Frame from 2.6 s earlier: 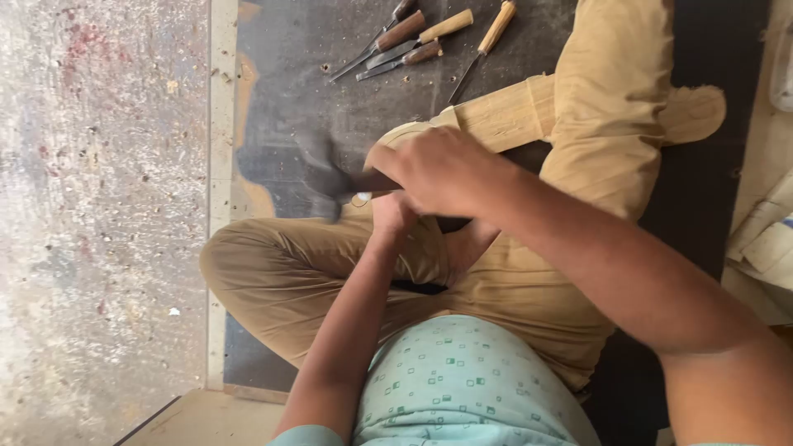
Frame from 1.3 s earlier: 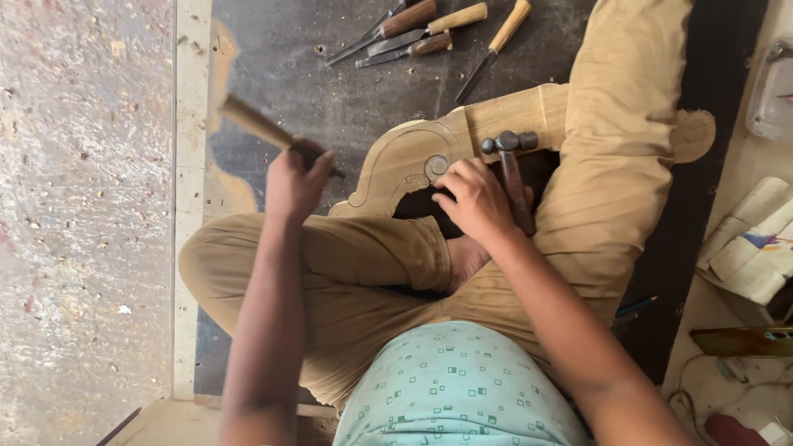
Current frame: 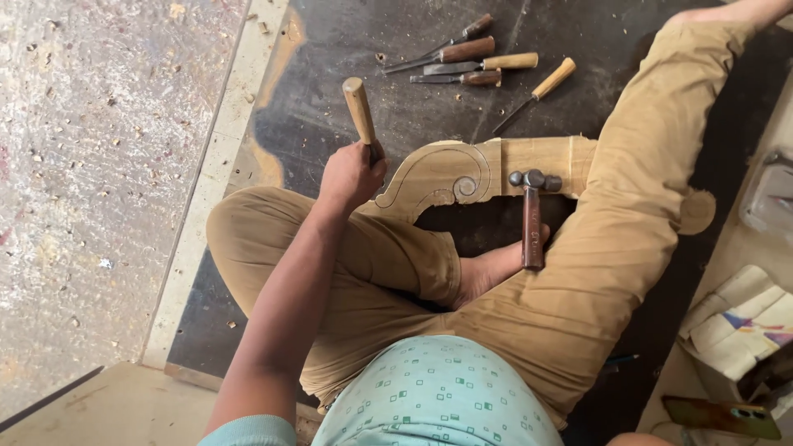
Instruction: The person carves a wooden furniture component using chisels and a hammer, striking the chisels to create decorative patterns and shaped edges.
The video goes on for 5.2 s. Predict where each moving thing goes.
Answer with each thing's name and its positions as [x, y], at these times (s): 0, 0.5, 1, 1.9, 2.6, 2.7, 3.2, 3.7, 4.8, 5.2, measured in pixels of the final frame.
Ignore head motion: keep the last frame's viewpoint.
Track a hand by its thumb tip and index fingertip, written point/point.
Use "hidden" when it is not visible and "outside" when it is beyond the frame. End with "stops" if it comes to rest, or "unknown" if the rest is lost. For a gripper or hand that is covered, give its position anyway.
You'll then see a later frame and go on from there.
ball-peen hammer: [533, 211] [533, 211] [533, 211] [533, 211] [517, 186] [513, 189] [574, 219] [661, 253] [610, 217] [606, 255]
curved carved wooden piece: [539, 161] [539, 161] [539, 161] [539, 161] [522, 148] [522, 149] [555, 172] [572, 171] [560, 165] [560, 165]
narrow chisel with light wooden handle: [365, 130] [366, 131] [364, 134] [462, 99] [495, 100] stops
chisel with thick dark brown handle: [444, 56] [444, 56] [444, 56] [444, 56] [444, 56] [444, 56] [444, 56] [444, 56] [405, 161] [408, 188]
left hand: [385, 162]/[379, 160] [387, 164]/[381, 162] [385, 171]/[381, 167] [418, 121]/[416, 126] [382, 216]/[352, 184] [387, 219]/[353, 183] [426, 237]/[398, 187] [449, 235]/[428, 202] [418, 187]/[420, 179] [433, 218]/[432, 211]

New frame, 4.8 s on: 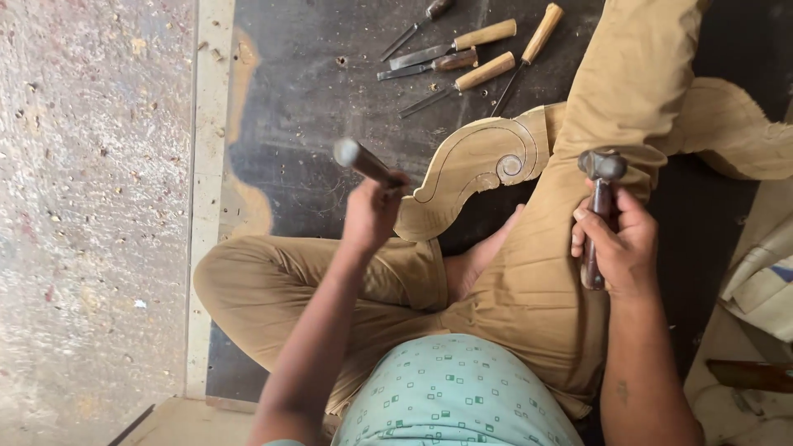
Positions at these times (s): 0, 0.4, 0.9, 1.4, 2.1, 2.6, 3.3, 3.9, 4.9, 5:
ball-peen hammer: [600, 204] [599, 248] [575, 261] [541, 234] [523, 236] [421, 219] [488, 223] [534, 209] [373, 230] [367, 226]
chisel with thick dark brown handle: [375, 170] [384, 201] [377, 179] [381, 181] [387, 187] [374, 188] [356, 191] [374, 227] [359, 233] [357, 234]
left hand: [401, 187]/[402, 178] [425, 213]/[424, 206] [412, 188]/[412, 177] [410, 185]/[415, 182] [412, 182]/[419, 178] [411, 204]/[417, 188] [408, 186]/[405, 181] [399, 194]/[397, 200] [412, 195]/[398, 181] [416, 200]/[396, 186]
right hand: [579, 210]/[586, 182] [584, 232]/[593, 205] [566, 252]/[573, 217] [533, 242]/[532, 209] [514, 249]/[516, 226] [448, 232]/[453, 206] [483, 238]/[500, 219] [506, 237]/[517, 223] [386, 214]/[382, 195] [403, 212]/[400, 195]

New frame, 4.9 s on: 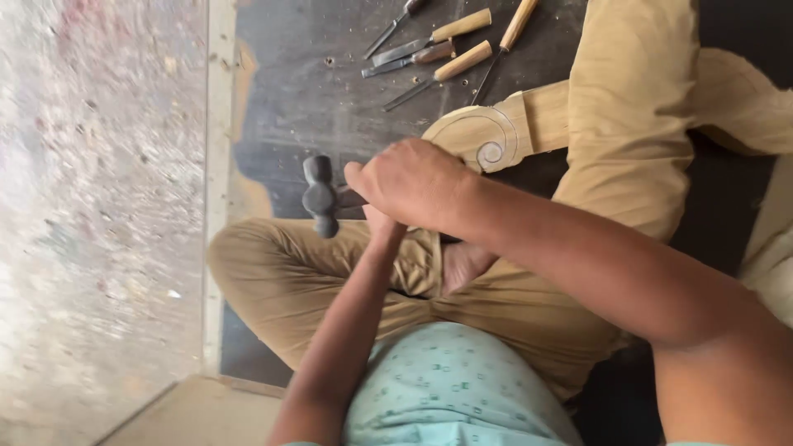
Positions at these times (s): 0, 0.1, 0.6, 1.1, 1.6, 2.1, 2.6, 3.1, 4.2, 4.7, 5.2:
ball-peen hammer: [339, 196] [334, 192] [359, 168] [349, 187] [405, 144] [553, 202] [604, 201] [587, 194] [610, 190] [587, 187] [586, 187]
chisel with thick dark brown handle: [348, 209] [347, 209] [359, 202] [371, 196] [384, 189] [383, 185] [379, 160] [340, 177] [364, 177] [361, 169] [380, 152]
left hand: [414, 179]/[402, 166] [417, 183]/[399, 170] [415, 183]/[403, 172] [416, 183]/[409, 174] [407, 172]/[401, 170] [405, 175]/[403, 168] [404, 166]/[400, 164] [369, 197]/[379, 191] [386, 202]/[396, 191] [412, 173]/[410, 163] [425, 160]/[417, 153]
right hand: [367, 188]/[361, 170] [384, 186]/[380, 170] [385, 192]/[399, 169] [371, 178]/[367, 161] [425, 176]/[433, 156] [520, 218]/[535, 215] [564, 216]/[578, 212] [554, 209]/[569, 204] [573, 208]/[588, 204] [555, 207]/[565, 203] [555, 205]/[563, 202]

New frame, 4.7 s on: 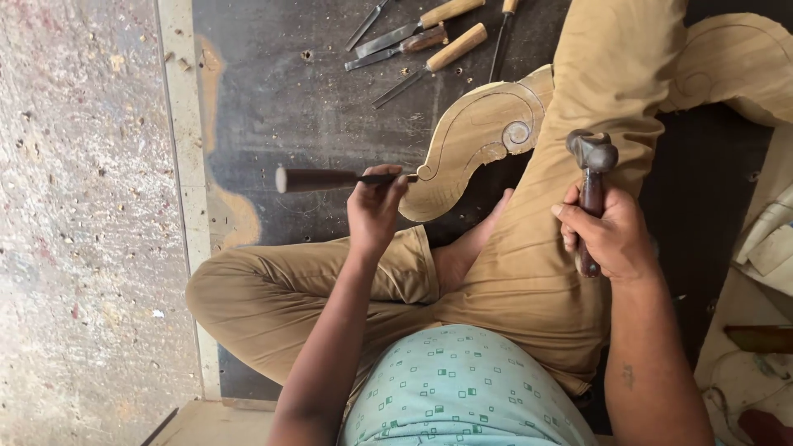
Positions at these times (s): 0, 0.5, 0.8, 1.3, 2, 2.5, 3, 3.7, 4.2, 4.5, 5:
ball-peen hammer: [591, 186] [590, 187] [586, 185] [415, 98] [442, 73] [474, 94] [557, 73] [618, 173] [620, 190] [621, 187] [627, 180]
chisel with thick dark brown handle: [347, 180] [367, 158] [375, 146] [415, 135] [418, 128] [441, 132] [454, 126] [318, 176] [343, 200] [359, 203] [389, 90]
left hand: [403, 179]/[399, 168] [415, 164]/[405, 157] [419, 158]/[411, 156] [428, 155]/[421, 149] [431, 160]/[425, 151] [441, 169]/[435, 158] [447, 166]/[445, 159] [366, 195]/[364, 194] [394, 216]/[385, 205] [411, 219]/[403, 211] [370, 136]/[380, 120]
right hand: [558, 208]/[568, 203] [558, 207]/[566, 203] [553, 205]/[561, 203] [450, 114]/[457, 90] [479, 111]/[492, 95] [494, 125]/[509, 111] [514, 118]/[535, 117] [581, 205]/[597, 209] [585, 200]/[599, 201] [585, 201]/[600, 202] [591, 208]/[602, 209]

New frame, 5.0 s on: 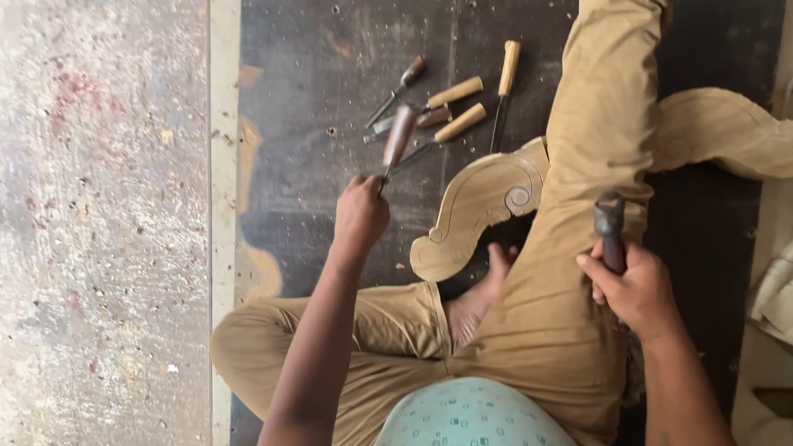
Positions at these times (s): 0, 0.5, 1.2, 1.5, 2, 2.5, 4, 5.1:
ball-peen hammer: [611, 233] [613, 226] [613, 225] [621, 229] [613, 227] [592, 231] [628, 235] [647, 214]
curved carved wooden piece: [530, 173] [530, 173] [513, 160] [533, 157] [533, 157] [527, 165] [514, 156] [514, 156]
chisel with thick dark brown handle: [393, 155] [372, 81] hidden hidden hidden [383, 101] stops
wide gouge with tan wooden handle: [431, 102] [431, 102] [431, 102] [431, 102] [431, 102] [431, 102] [420, 87] [479, 283]
left hand: [376, 194]/[385, 179] [354, 100]/[364, 94] [415, 272]/[410, 221] [401, 251]/[402, 225] [434, 282]/[416, 286] [432, 273]/[403, 236] [427, 109]/[427, 106] [500, 306]/[494, 281]
right hand: [580, 259]/[591, 259] [579, 245]/[592, 242] [581, 240]/[591, 234] [586, 241]/[597, 237] [578, 236]/[589, 233] [564, 247]/[575, 246] [601, 251]/[634, 262] [614, 233]/[642, 247]

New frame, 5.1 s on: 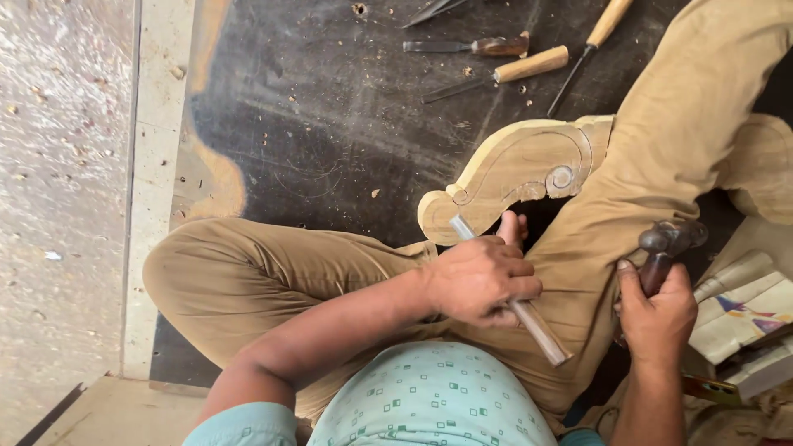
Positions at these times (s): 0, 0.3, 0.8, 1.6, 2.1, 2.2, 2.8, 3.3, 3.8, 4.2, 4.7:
ball-peen hammer: [662, 258] [673, 260] [686, 260] [677, 361] outside [792, 382] outside [650, 328] [655, 322] [773, 348] [726, 339]
wide gouge with tan wooden handle: [511, 295] [503, 274] [507, 270] [515, 263] [529, 274] [531, 274] [534, 266] [535, 265] [540, 264] [547, 287] [547, 280]
left hand: [516, 319]/[520, 293] [518, 295]/[517, 274] [519, 289]/[524, 269] [530, 272]/[519, 261] [548, 288]/[534, 275] [548, 288]/[533, 274] [555, 278]/[537, 267] [557, 278]/[534, 266] [555, 278]/[540, 265] [565, 300]/[554, 286] [568, 295]/[552, 275]
right hand: [621, 263]/[639, 284] [633, 266]/[649, 277] [642, 265]/[660, 277] [598, 335]/[630, 333] [670, 361]/[705, 372] [666, 359]/[698, 367] [692, 351]/[726, 361] [614, 329]/[635, 329] [597, 325]/[620, 330] [669, 335]/[688, 354] [643, 324]/[660, 350]

